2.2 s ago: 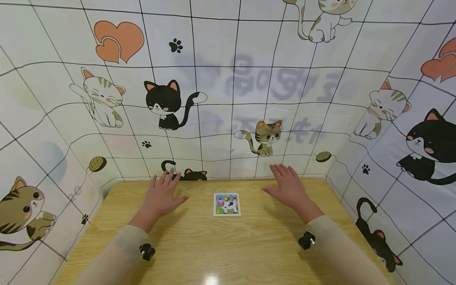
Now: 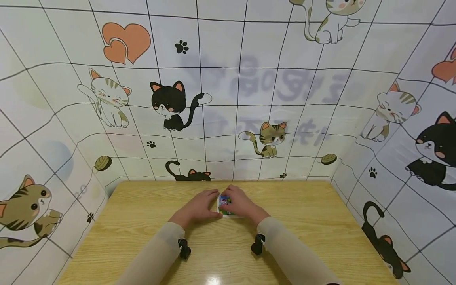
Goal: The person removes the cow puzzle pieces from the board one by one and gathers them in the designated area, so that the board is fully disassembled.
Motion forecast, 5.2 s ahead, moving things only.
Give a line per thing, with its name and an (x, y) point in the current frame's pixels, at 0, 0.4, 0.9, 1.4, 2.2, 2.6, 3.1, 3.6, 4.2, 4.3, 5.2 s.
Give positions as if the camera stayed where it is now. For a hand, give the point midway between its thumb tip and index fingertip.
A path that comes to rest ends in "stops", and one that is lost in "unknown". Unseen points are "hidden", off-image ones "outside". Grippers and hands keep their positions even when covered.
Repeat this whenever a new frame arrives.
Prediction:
blue puzzle corner piece with pink tab: (223, 198) (223, 198) (223, 199) (223, 199) (223, 197) (223, 197) (224, 197) (228, 196) (233, 193) (235, 193) (248, 191)
right hand: (223, 203) (222, 202) (222, 202) (222, 202) (224, 199) (224, 199) (226, 198) (228, 198) (236, 194) (237, 194) (251, 192)

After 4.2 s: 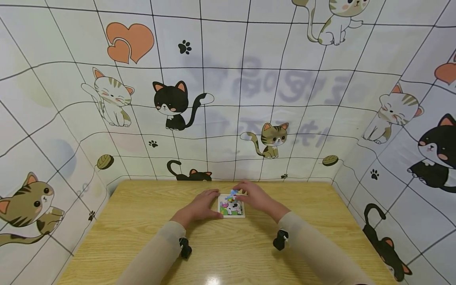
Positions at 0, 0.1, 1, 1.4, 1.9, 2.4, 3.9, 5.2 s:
blue puzzle corner piece with pink tab: (234, 193) (236, 193) (249, 192) (255, 190) (258, 192) (260, 193) (258, 199) hidden
right hand: (237, 194) (238, 195) (252, 192) (256, 192) (261, 193) (264, 194) (262, 200) (255, 197)

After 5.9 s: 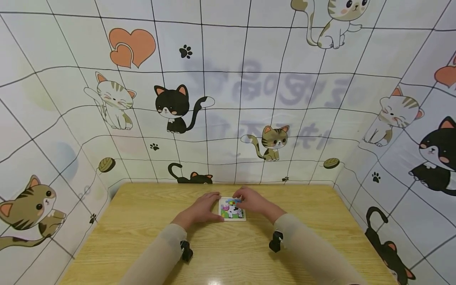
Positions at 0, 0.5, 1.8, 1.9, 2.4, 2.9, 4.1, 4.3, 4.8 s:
blue and yellow puzzle edge piece: (232, 203) (231, 201) (232, 201) (232, 201) (232, 200) (232, 200) (233, 199) (233, 199) (240, 198)

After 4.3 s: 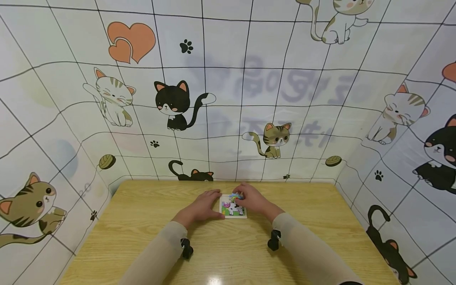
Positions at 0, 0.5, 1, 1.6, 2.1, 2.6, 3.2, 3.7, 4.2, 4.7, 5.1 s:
blue and yellow puzzle edge piece: (234, 196) (241, 195) (251, 194) (258, 194) (266, 193) (270, 194) (274, 195) (275, 197) stops
right hand: (236, 198) (242, 197) (252, 197) (260, 196) (268, 195) (273, 195) (277, 196) (278, 199) (279, 200) (279, 200) (272, 195)

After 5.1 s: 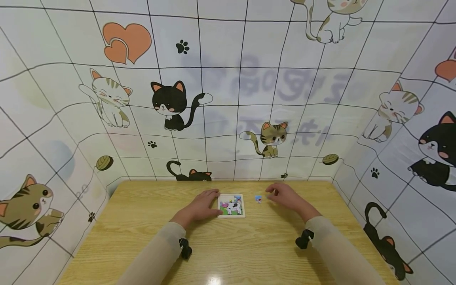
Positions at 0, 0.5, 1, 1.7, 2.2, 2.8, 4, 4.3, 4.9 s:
right hand: (270, 194) (254, 196) (239, 201) (238, 203) (237, 203) (238, 202) (240, 198) (240, 197) (246, 196)

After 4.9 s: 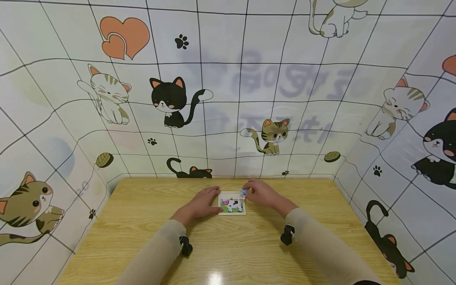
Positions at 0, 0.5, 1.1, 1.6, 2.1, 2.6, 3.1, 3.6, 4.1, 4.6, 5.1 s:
blue puzzle corner piece with white tab: (244, 192) (253, 192) (267, 187) (277, 187) (285, 189) (289, 191) (290, 192) (290, 195) (289, 196) (289, 196) hidden
right hand: (246, 194) (255, 193) (269, 190) (281, 188) (287, 190) (291, 191) (293, 193) (292, 196) (291, 196) (291, 193) (269, 194)

